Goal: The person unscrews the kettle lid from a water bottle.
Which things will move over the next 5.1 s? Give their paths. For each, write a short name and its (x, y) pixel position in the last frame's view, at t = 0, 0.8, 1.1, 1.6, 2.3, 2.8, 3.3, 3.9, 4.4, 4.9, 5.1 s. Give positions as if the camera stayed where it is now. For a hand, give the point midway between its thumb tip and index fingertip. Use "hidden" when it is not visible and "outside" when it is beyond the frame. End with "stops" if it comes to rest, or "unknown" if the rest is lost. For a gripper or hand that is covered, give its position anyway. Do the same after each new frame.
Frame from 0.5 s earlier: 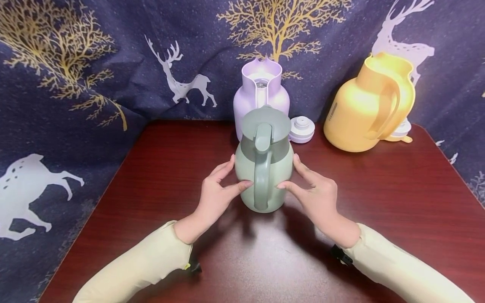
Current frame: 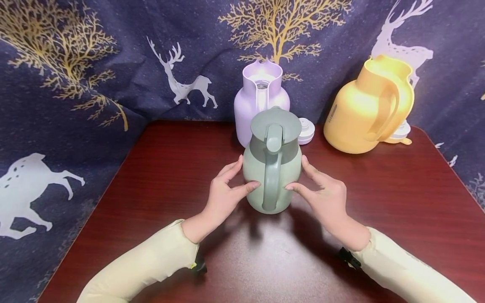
left hand: (249, 170) (250, 160) (267, 174) (277, 180) (275, 180) (276, 181) (276, 181) (278, 180) (285, 181) stops
right hand: (294, 173) (300, 174) (300, 174) (300, 173) (292, 134) (276, 126) (275, 126) (279, 127) (280, 128) (283, 128) (284, 127)

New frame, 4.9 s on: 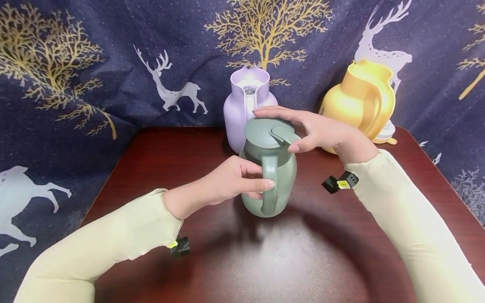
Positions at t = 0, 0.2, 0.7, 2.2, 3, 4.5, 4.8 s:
right hand: (269, 132) (271, 131) (277, 127) (278, 122) (270, 130) unknown

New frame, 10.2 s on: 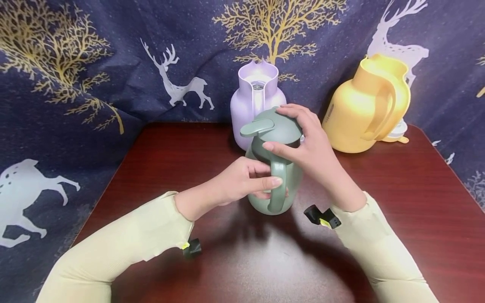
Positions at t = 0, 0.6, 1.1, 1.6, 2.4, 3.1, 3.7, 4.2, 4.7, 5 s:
right hand: (270, 128) (274, 130) (279, 131) (278, 112) (285, 126) (284, 123) (314, 87) (289, 121) (286, 121) (284, 118)

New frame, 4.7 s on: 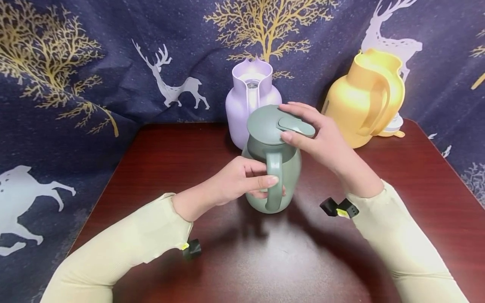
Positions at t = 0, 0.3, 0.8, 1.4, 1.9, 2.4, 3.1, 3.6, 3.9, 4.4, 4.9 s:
right hand: (280, 120) (278, 117) (278, 117) (277, 118) (275, 105) (280, 118) (271, 118) (268, 119) (267, 118) (275, 109) (274, 120)

